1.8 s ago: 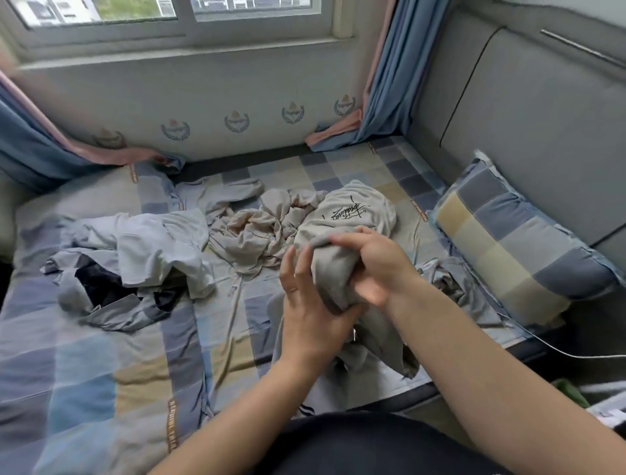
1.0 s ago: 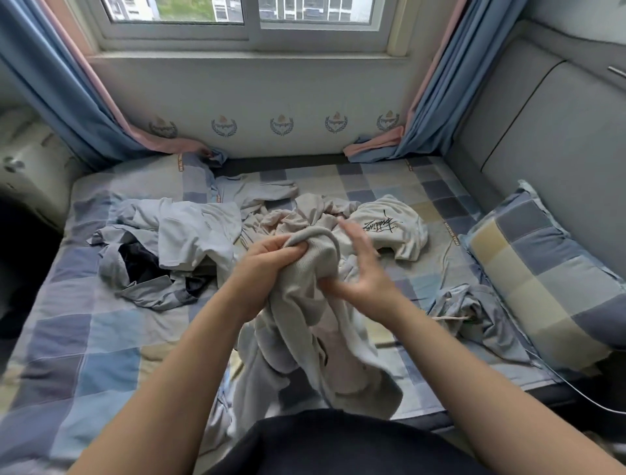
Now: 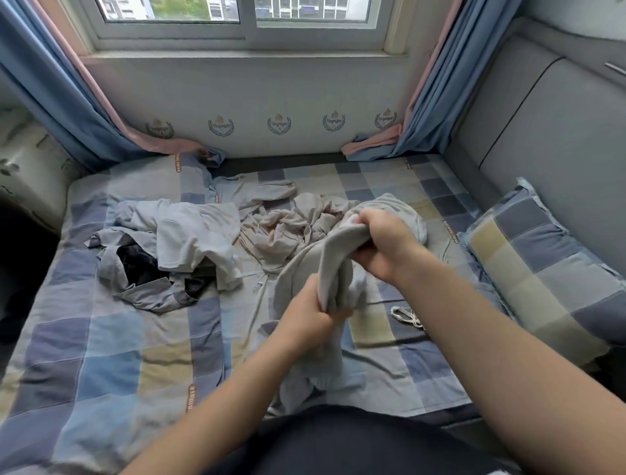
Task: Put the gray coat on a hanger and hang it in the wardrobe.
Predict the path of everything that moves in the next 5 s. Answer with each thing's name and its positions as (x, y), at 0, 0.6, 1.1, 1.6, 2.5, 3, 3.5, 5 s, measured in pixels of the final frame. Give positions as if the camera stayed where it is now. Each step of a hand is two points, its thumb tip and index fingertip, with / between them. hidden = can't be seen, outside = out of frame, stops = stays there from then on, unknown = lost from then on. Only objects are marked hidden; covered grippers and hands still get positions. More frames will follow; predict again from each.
gray zip-up coat: (318, 304) (316, 311) (336, 301) (340, 308) (320, 330) (315, 321) (321, 334) (324, 351)
left hand: (350, 308)/(343, 289) (304, 228)/(314, 222) (303, 250)/(262, 223) (314, 267)/(316, 280) (322, 303)/(293, 270) (294, 279)/(295, 281) (298, 285)/(299, 302) (291, 305)/(306, 317)
right hand: (351, 227)/(353, 221) (329, 323)/(329, 310) (357, 231)/(355, 247) (344, 252)/(350, 230) (339, 261)/(349, 270) (346, 286)/(367, 277) (370, 285)/(372, 281) (396, 293)/(373, 300)

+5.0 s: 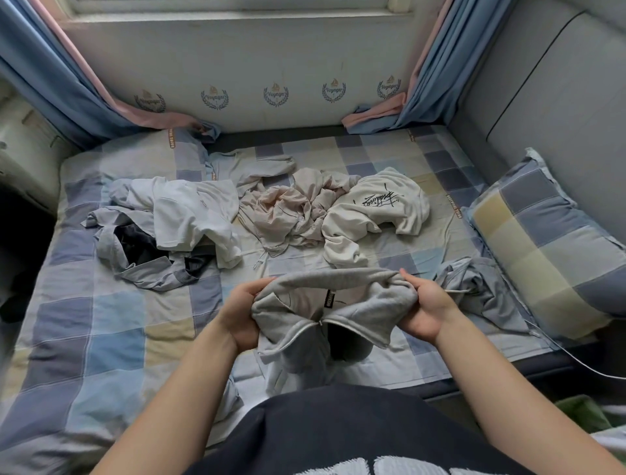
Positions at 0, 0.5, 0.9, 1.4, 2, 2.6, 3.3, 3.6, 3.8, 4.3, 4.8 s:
gray zip-up coat: (323, 328) (338, 327) (346, 328) (379, 329) (373, 365) outside hidden hidden hidden hidden hidden
left hand: (288, 283)/(305, 295) (302, 320)/(313, 310) (300, 295)/(312, 303) (330, 296)/(339, 298) (395, 321)/(388, 334) outside unknown
right hand: (397, 270)/(373, 276) (400, 265)/(379, 267) (417, 284)/(394, 275) (431, 282)/(411, 288) (442, 383)/(435, 376) unknown

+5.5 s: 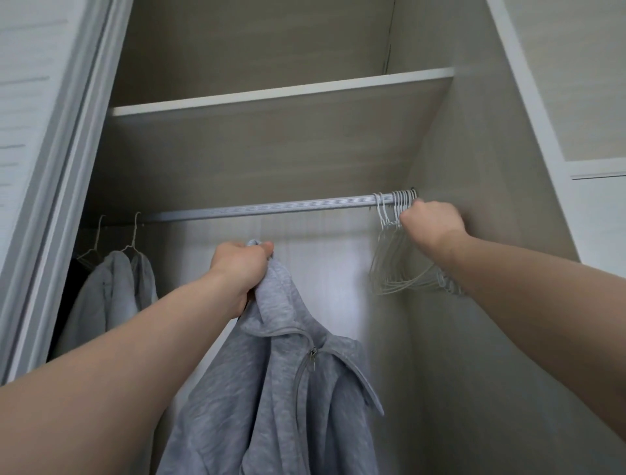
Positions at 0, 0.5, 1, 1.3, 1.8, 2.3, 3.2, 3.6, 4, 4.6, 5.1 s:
gray zip-up coat: (279, 382) (288, 385) (317, 400) outside hidden hidden hidden hidden hidden hidden hidden
white wire hanger: (396, 255) (391, 240) (393, 215) (448, 213) hidden hidden hidden hidden hidden hidden hidden
left hand: (272, 246)/(270, 255) (277, 250)/(276, 261) (298, 242)/(299, 258) (349, 270)/(340, 290) outside unknown
right hand: (427, 215)/(415, 214) (431, 214)/(424, 211) (437, 195)/(440, 193) (548, 191)/(514, 203) unknown

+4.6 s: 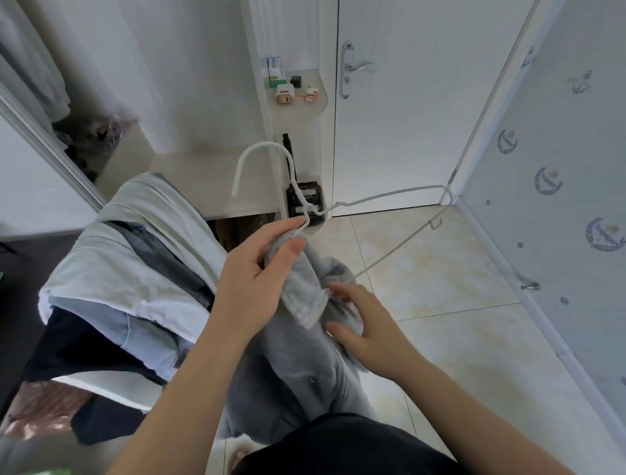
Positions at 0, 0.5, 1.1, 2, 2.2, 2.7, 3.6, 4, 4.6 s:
gray zip-up coat: (293, 357) (282, 363) (278, 352) (291, 333) (287, 351) (254, 351) (272, 344) (269, 333) (305, 330)
white wire hanger: (328, 240) (293, 246) (282, 272) (266, 250) (300, 265) (295, 283) (272, 248) (233, 268) (279, 252)
left hand: (298, 236)/(304, 219) (256, 237)/(265, 232) (242, 267)/(252, 259) (219, 242)/(236, 252) (269, 247)/(278, 256) (291, 247)/(299, 248) (236, 218)/(249, 225) (216, 249)/(224, 255) (293, 253)/(294, 244)
right hand: (329, 324)/(324, 290) (319, 339)/(326, 309) (377, 316)/(375, 302) (360, 263)/(408, 182) (335, 265)/(334, 239) (303, 270)/(307, 287) (325, 336)/(341, 326) (379, 263)/(386, 259) (301, 256)/(324, 252)

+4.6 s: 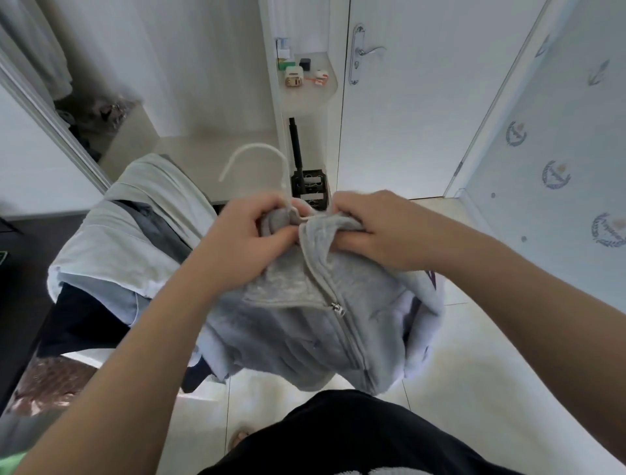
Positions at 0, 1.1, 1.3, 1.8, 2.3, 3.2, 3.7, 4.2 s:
gray zip-up coat: (323, 309) (338, 318) (334, 317) (346, 310) (360, 318) (293, 279) (314, 288) (329, 303)
white wire hanger: (298, 230) (369, 264) (364, 274) (346, 250) (360, 244) (273, 181) (312, 182) (349, 197)
left hand: (312, 231)/(313, 222) (264, 231)/(285, 214) (265, 222)/(285, 211) (293, 208)/(311, 198) (312, 210)/(325, 202) (215, 190)/(199, 219) (258, 187)/(245, 206) (270, 264)/(266, 275)
right hand: (321, 234)/(343, 232) (359, 244)/(386, 268) (359, 261)/(391, 281) (334, 235)/(357, 247) (341, 224)/(360, 247) (432, 169)/(425, 175) (358, 172)/(373, 197) (386, 186)/(397, 201)

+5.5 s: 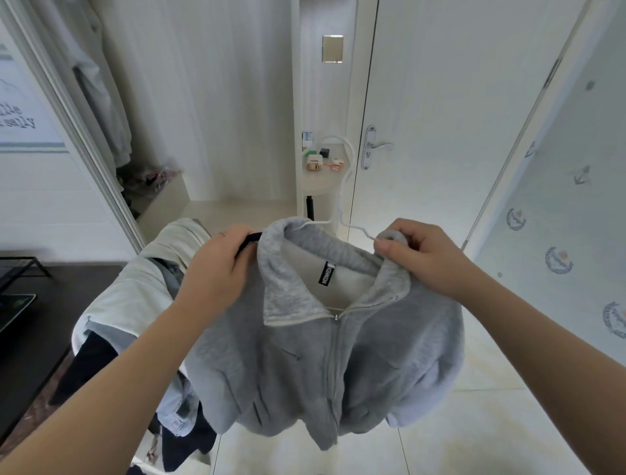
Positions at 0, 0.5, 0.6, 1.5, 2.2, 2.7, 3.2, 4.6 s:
gray zip-up coat: (328, 343) (324, 280) (322, 250) outside outside outside outside outside
white wire hanger: (337, 245) (325, 181) (327, 149) outside outside outside outside outside
left hand: (254, 241)/(259, 245) (236, 184)/(250, 183) (225, 163)/(238, 167) outside outside outside outside outside
right hand: (378, 242)/(380, 252) (384, 184)/(397, 205) (387, 158)/(399, 182) outside outside outside outside outside

